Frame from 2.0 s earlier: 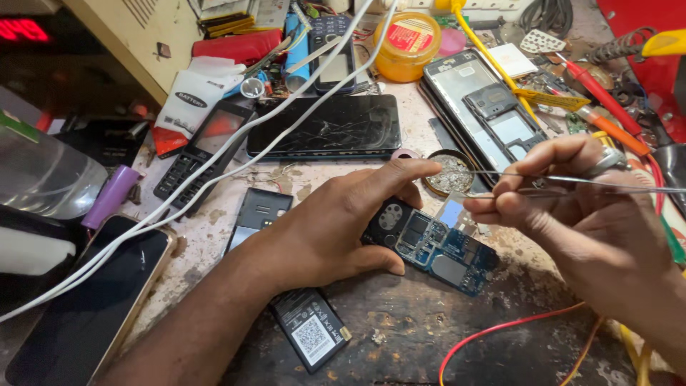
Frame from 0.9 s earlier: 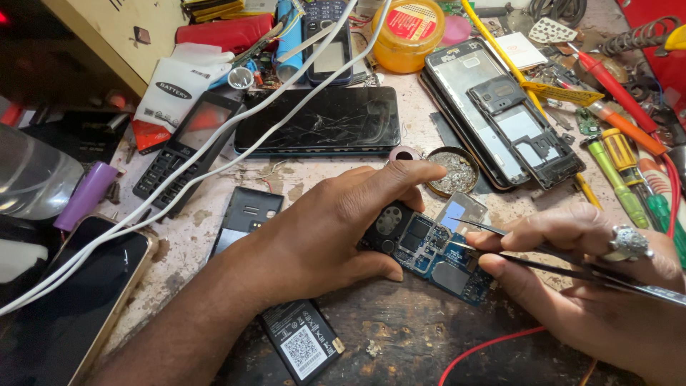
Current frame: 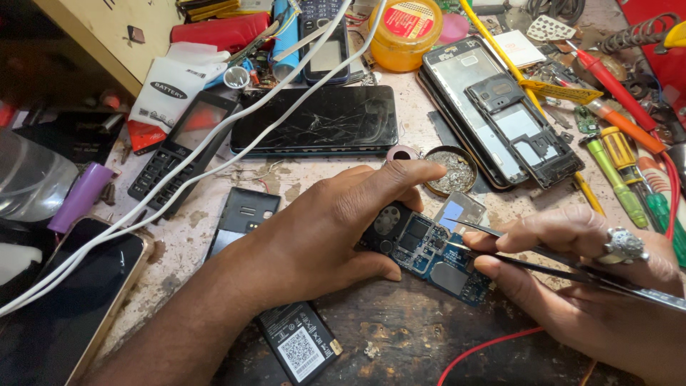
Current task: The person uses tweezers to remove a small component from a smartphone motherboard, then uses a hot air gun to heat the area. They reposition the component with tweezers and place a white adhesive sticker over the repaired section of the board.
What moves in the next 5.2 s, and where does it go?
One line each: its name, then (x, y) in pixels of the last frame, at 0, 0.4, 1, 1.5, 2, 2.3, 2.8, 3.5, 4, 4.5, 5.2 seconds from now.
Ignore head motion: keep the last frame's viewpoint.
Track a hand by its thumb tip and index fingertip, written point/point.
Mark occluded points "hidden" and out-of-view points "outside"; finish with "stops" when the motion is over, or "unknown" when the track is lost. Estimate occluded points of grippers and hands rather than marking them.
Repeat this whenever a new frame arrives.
blue phone circuit board: (427, 249) (429, 253) (430, 255) (430, 258) (428, 262) (428, 262) (426, 262) (416, 266) (412, 267) (372, 264) (278, 340)
metal tweezers: (571, 268) (574, 271) (576, 271) (578, 275) (575, 280) (574, 279) (573, 278) (563, 283) (563, 289) (535, 255) (474, 331)
left hand: (400, 280)/(445, 164) (402, 284)/(448, 166) (403, 286)/(450, 167) (403, 289)/(450, 167) (399, 292)/(448, 176) (399, 292)/(447, 177) (397, 292)/(445, 175) (388, 294)/(436, 181) (386, 297)/(431, 183) (351, 297)/(385, 170) (269, 370)/(285, 221)
right hand: (495, 280)/(499, 253) (498, 279)/(508, 251) (499, 286)/(499, 255) (495, 283)/(507, 253) (497, 286)/(508, 256) (495, 284)/(513, 250) (496, 286)/(506, 258) (482, 288)/(500, 255) (483, 292)/(496, 260) (478, 262)/(490, 234) (389, 329)/(396, 297)

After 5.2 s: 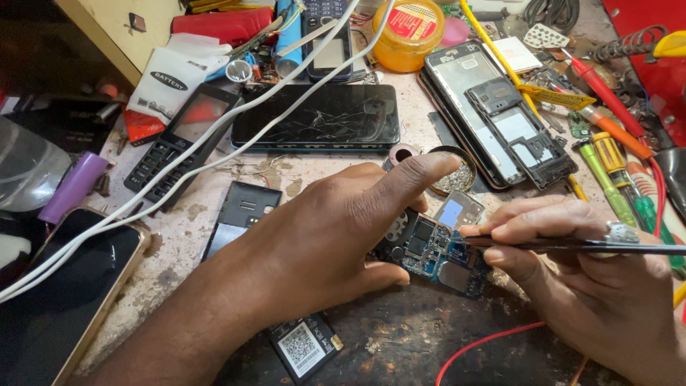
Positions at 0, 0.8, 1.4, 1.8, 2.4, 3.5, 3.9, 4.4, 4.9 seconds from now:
blue phone circuit board: (431, 251) (445, 383) outside outside outside outside outside outside outside
metal tweezers: (579, 246) outside outside outside outside outside outside outside outside
left hand: (406, 284)/(453, 153) outside/(497, 234) outside/(536, 244) outside/(644, 274) outside outside/(625, 269) outside/(621, 272) outside/(629, 280) outside/(635, 279)
right hand: (495, 256)/(506, 228) (526, 368)/(542, 344) (646, 344)/(676, 308) outside outside (601, 384)/(646, 357) outside/(644, 370) outside/(648, 381) outside/(650, 374)

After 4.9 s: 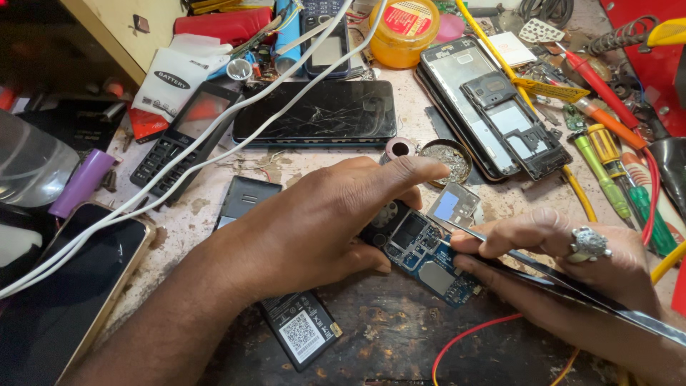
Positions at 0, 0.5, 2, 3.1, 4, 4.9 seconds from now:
blue phone circuit board: (422, 251) (422, 251) (420, 254) (434, 259) (425, 248) (471, 245)
metal tweezers: (568, 288) (568, 290) (565, 294) (591, 285) (620, 233) (675, 155)
left hand: (389, 272)/(447, 163) (389, 273)/(447, 165) (387, 275)/(442, 167) (399, 280)/(460, 162) (386, 275)/(449, 159) (431, 276)/(472, 152)
right hand: (472, 277)/(490, 243) (473, 271)/(489, 245) (469, 273)/(487, 246) (478, 275)/(500, 243) (529, 246)/(570, 203) (587, 178)/(598, 148)

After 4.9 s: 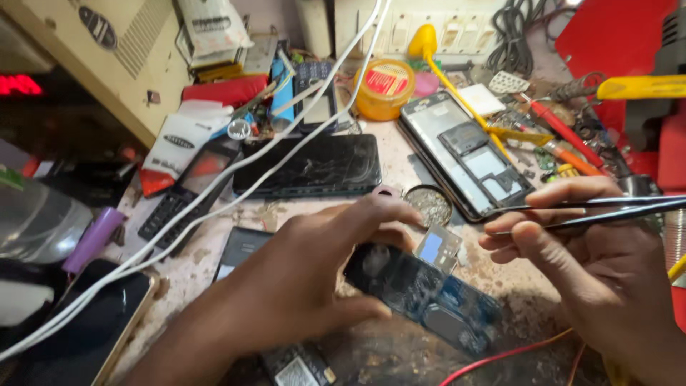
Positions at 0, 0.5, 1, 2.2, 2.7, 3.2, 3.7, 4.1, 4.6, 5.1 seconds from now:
blue phone circuit board: (422, 296) (408, 289) (406, 288) (400, 296) stops
metal tweezers: (595, 211) (552, 289) (547, 312) (570, 250) (543, 309) (536, 319) (534, 322) (533, 321) (475, 312) (484, 313)
left hand: (393, 325)/(419, 218) (381, 315)/(408, 221) (385, 308)/(411, 219) (376, 318)/(403, 235) (376, 317)/(404, 232) stops
right hand: (529, 230)/(537, 204) (475, 292)/(486, 265) (467, 308)/(478, 284) (517, 252)/(520, 228) (473, 314)/(486, 294) (459, 310)/(475, 302) (456, 311)/(467, 300) (451, 309)/(465, 298) (458, 327)/(440, 310) (470, 332)/(449, 312)

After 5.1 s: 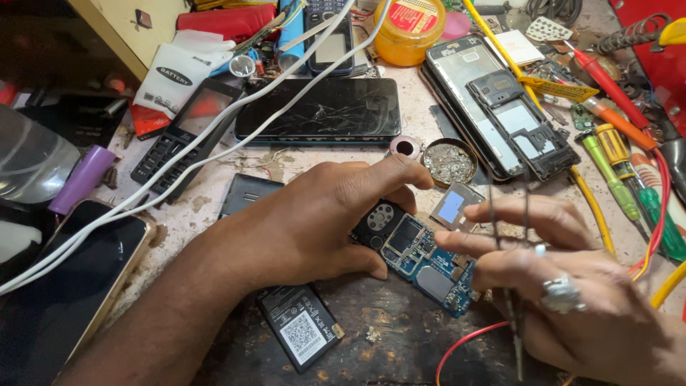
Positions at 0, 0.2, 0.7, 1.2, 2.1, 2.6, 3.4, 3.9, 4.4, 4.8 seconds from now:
metal tweezers: (512, 281) (486, 279) (521, 296) (600, 220) (567, 280) (656, 181) (566, 307) (558, 312) (557, 314) (565, 291)
right hand: (492, 301)/(474, 278) (490, 314)/(456, 283) (487, 280)/(482, 264) (582, 226)/(548, 181) (491, 279)/(495, 251) (649, 225)/(652, 177) (497, 282)/(490, 249) (492, 293)/(484, 261) (488, 294)/(481, 262) (489, 268)/(482, 238)

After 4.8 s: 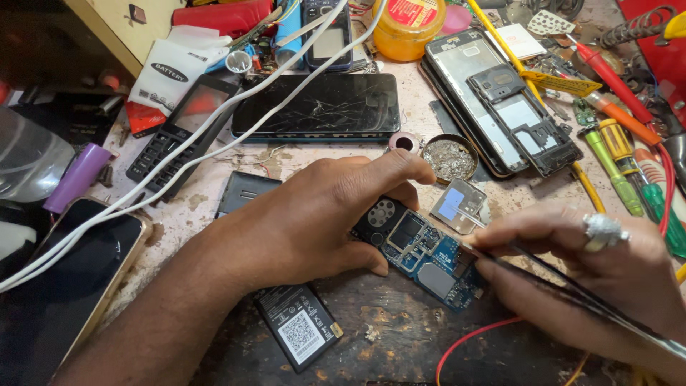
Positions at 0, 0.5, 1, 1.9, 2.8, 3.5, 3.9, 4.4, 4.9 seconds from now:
metal tweezers: (568, 289) (573, 198) (574, 210) (574, 211) (574, 211) (575, 199) (570, 208) (569, 227) (559, 242)
left hand: (386, 269)/(429, 174) (388, 271)/(432, 174) (389, 270)/(435, 174) (390, 270)/(434, 173) (390, 270)/(435, 172) (393, 270)/(444, 179) (389, 268)/(445, 174) stops
right hand: (490, 266)/(482, 235) (511, 232)/(490, 227) (500, 240)/(481, 227) (497, 242)/(483, 232) (502, 241)/(488, 227) (528, 217)/(523, 202) (522, 228)/(519, 209) (513, 244)/(514, 224) (507, 254)/(500, 239)

